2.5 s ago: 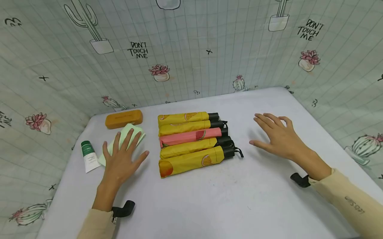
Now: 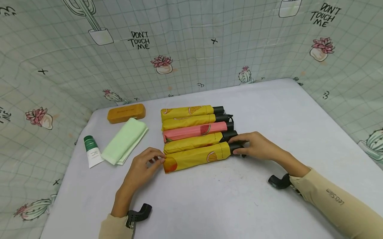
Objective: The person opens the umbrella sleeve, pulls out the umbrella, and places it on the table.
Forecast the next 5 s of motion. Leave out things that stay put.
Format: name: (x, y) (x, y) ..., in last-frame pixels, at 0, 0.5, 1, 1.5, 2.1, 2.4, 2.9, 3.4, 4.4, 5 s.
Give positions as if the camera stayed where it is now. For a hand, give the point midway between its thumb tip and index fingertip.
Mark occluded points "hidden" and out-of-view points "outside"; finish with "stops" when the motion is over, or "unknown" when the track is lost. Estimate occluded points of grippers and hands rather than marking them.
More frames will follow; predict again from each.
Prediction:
black and yellow folding umbrella: (235, 148) (235, 149) (236, 149) (235, 149) (235, 148) (235, 148) (239, 147) (241, 147) (245, 146) (246, 145)
right hand: (232, 148) (232, 148) (232, 149) (232, 149) (232, 148) (232, 148) (240, 146) (246, 144) (254, 143) (257, 142)

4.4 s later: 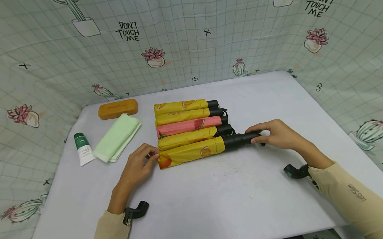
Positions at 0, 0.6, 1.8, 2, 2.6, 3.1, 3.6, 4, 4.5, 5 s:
black and yellow folding umbrella: (239, 140) (240, 139) (249, 138) (251, 137) (255, 137) (258, 137) (264, 134) (268, 137) (268, 137) (260, 138)
left hand: (161, 155) (161, 155) (161, 155) (161, 155) (161, 155) (161, 155) (161, 155) (162, 155) (161, 153) (160, 143)
right hand: (248, 137) (251, 136) (267, 133) (270, 133) (278, 132) (282, 131) (290, 130) (296, 131) (297, 133) (285, 119)

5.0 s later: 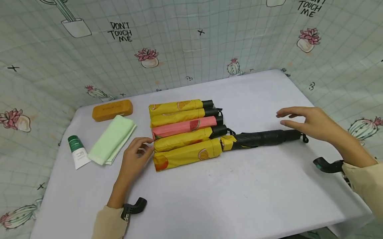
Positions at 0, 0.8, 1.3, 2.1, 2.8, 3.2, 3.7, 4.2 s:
black and yellow folding umbrella: (219, 131) (219, 131) (219, 130) (219, 131) (224, 128) (226, 127) (229, 126) (231, 126)
right hand: (278, 119) (226, 126) (221, 129) (221, 130) (231, 125) (235, 123) (240, 123) (244, 121)

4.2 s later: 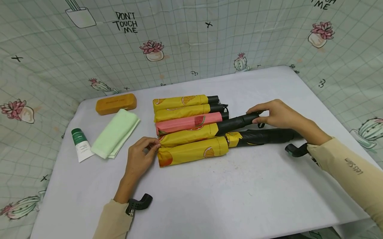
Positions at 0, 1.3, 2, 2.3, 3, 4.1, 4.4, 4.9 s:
black and yellow folding umbrella: (237, 123) (239, 123) (244, 122) (246, 122) (254, 120) (262, 120) (264, 120) (266, 123)
right hand: (251, 118) (256, 116) (265, 114) (268, 113) (279, 112) (290, 113) (292, 114) (290, 117)

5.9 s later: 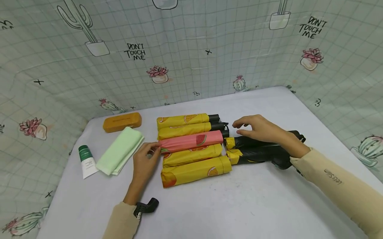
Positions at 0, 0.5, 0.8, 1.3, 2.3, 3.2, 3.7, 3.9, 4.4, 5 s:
black and pink folding umbrella: (226, 133) (226, 133) (225, 132) (225, 133) (228, 132) (230, 130) (231, 129) (233, 128) (237, 127) (239, 127)
right hand: (236, 129) (225, 131) (223, 132) (222, 133) (229, 130) (234, 129) (237, 127) (241, 127) (249, 125) (252, 124)

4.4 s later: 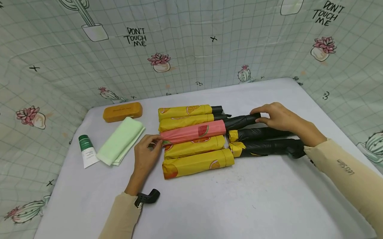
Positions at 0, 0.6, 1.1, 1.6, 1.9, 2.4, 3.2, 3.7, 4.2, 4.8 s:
black and pink folding umbrella: (242, 121) (243, 121) (247, 119) (248, 118) (249, 117) (258, 116) (262, 121) (266, 117) stops
left hand: (164, 139) (164, 139) (164, 139) (164, 139) (164, 138) (165, 138) (164, 139) (159, 123) (165, 126) (164, 127)
right hand: (253, 118) (257, 117) (265, 115) (268, 114) (270, 112) (284, 111) (292, 117) (275, 110) (242, 110) (220, 118)

